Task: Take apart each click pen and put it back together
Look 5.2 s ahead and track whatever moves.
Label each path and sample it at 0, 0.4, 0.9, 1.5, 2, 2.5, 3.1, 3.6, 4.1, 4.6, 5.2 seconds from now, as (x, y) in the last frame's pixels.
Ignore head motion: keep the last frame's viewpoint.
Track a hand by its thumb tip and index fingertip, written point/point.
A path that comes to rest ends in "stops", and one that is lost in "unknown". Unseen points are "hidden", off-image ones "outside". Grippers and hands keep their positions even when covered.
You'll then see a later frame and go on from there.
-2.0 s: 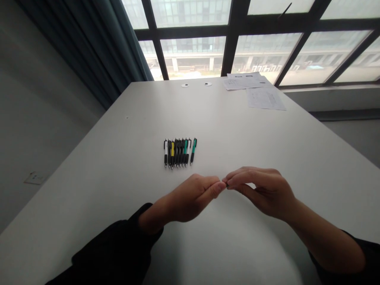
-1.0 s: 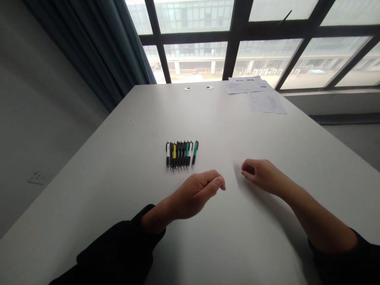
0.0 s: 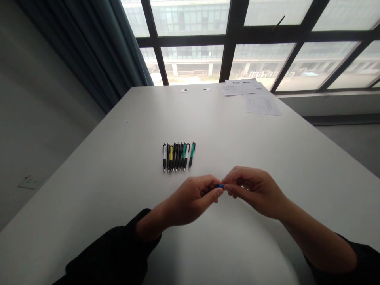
blue click pen: (211, 188) (207, 191) (205, 189) (206, 190) (206, 189) (208, 190) (212, 175) (207, 192) (224, 186) (223, 186) (220, 184)
thin ink refill: hidden (228, 185) (226, 181) (226, 182) (227, 182) (228, 183) (256, 170) (257, 177) stops
left hand: (223, 191)/(219, 200) (220, 191)/(218, 201) (218, 189)/(216, 199) (220, 190)/(217, 199) (220, 190)/(217, 199) (220, 190)/(218, 201) (213, 175)/(218, 179) (215, 183)/(215, 176) (224, 173)/(223, 166) (224, 173)/(225, 169) (217, 166)/(218, 166)
right hand: (225, 189)/(224, 189) (248, 172)/(250, 175) (245, 175)/(247, 177) (246, 174)/(247, 178) (247, 174)/(248, 178) (232, 183)/(235, 183) (252, 163)/(262, 170) (250, 172)/(259, 176) (248, 170)/(257, 176) stops

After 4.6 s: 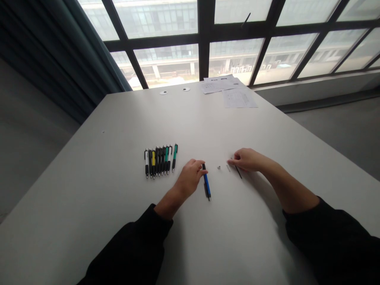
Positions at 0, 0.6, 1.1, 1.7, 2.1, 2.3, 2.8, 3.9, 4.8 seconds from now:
blue click pen: (207, 183) (204, 182) (204, 182) (204, 182) (202, 182) (203, 170) (211, 186) (210, 183) (207, 181)
thin ink refill: (238, 169) (238, 170) (238, 170) (238, 170) (241, 168) (242, 168) (243, 170) (217, 174) (213, 170)
left hand: (207, 170)/(208, 166) (199, 164)/(200, 164) (199, 166)/(201, 166) (201, 168)/(202, 169) (206, 172)/(201, 175) (206, 172)/(202, 174) (212, 185)/(218, 183) (209, 185)/(212, 185) (208, 182)/(210, 181)
right hand: (228, 162)/(238, 168) (228, 162)/(239, 168) (228, 163)/(239, 168) (228, 164)/(239, 169) (237, 167)/(240, 170) (240, 168)/(243, 170) (231, 166)/(235, 162) (218, 180)/(212, 167) (228, 170)/(231, 171)

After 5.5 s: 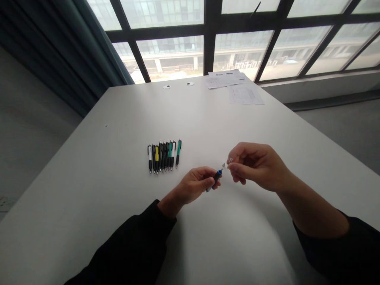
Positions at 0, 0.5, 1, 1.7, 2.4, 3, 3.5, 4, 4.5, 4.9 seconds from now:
blue click pen: (214, 179) (216, 179) (217, 180) (215, 180) (215, 183) (213, 187) stops
silver cone pen tip: (224, 165) (224, 165) (224, 165) (228, 165) (226, 169) (226, 173) (227, 173) (228, 174) (229, 174) hidden
small metal spring: (229, 162) (224, 167) (224, 169) (224, 167) hidden hidden hidden hidden hidden hidden
left hand: (216, 181)/(218, 178) (216, 181)/(219, 178) (217, 182)/(220, 179) (215, 178)/(222, 177) (217, 178)/(224, 178) (219, 178)/(225, 185) stops
right hand: (229, 168)/(233, 168) (225, 171)/(226, 171) (224, 171)/(220, 166) (233, 168)/(230, 160) (228, 170)/(223, 167) (229, 174)/(226, 177) (226, 174)/(229, 174) (227, 175)/(233, 178) (225, 169)/(241, 180) (224, 172)/(240, 180)

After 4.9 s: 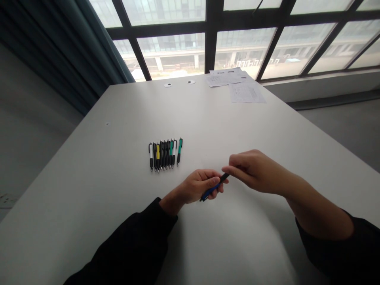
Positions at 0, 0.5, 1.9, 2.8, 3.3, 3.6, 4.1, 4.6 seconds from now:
blue click pen: (215, 187) (205, 150) (204, 153) (243, 141) (243, 141) (243, 141) (243, 140) (246, 139)
left hand: (221, 178)/(226, 183) (196, 154)/(193, 146) (201, 149)/(183, 133) (222, 182)/(218, 187) stops
right hand: (225, 170)/(241, 178) (230, 156)/(239, 167) (213, 175)/(219, 181) (247, 153)/(251, 158) (247, 153)/(251, 159) (247, 153)/(250, 159) (248, 152)/(251, 158) (252, 151)/(255, 157)

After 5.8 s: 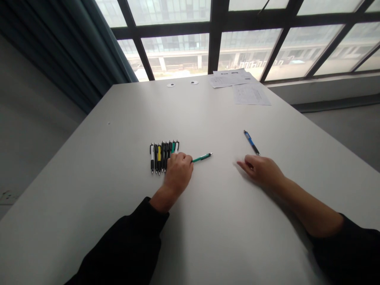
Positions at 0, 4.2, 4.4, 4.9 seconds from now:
green click pen: (197, 159) (183, 178) (191, 211) (218, 186)
silver cone pen tip: hidden (137, 149) (201, 172) (216, 177)
left hand: (192, 164)/(192, 163) (143, 156)/(172, 158) (210, 182)/(209, 180) (222, 194)/(227, 189)
right hand: (238, 163)/(247, 169) (226, 220)/(237, 218) (209, 228)/(221, 217) (226, 187)/(225, 191)

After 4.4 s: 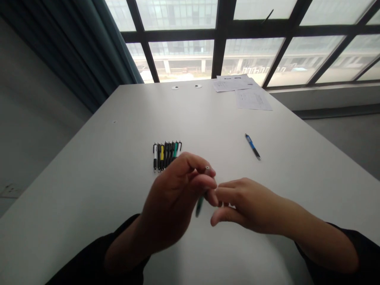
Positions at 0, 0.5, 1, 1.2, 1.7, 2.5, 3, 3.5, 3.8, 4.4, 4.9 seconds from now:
green click pen: (201, 198) (222, 183) (223, 182) (223, 182) (222, 181) (204, 179) (207, 180) (217, 185) (209, 184) (210, 186) (210, 187)
silver cone pen tip: (207, 169) (220, 175) (230, 180) (229, 181) (231, 178) hidden hidden hidden (238, 177) stops
left hand: (215, 178)/(213, 178) (224, 192)/(229, 188) (223, 188)/(222, 187) (223, 188)/(222, 186) (224, 188)/(220, 186) (211, 178)/(216, 181) (219, 179)/(216, 184) (228, 187)/(223, 197) (222, 180)/(219, 191) stops
right hand: (211, 224)/(222, 215) (228, 186)/(227, 190) (230, 186)/(231, 185) (230, 184)/(230, 182) (231, 185)/(230, 184) (240, 175)/(239, 177) (234, 178)/(232, 171) (240, 182)/(238, 181) (248, 167)/(256, 176) (243, 176)/(251, 182) (245, 178)/(251, 184)

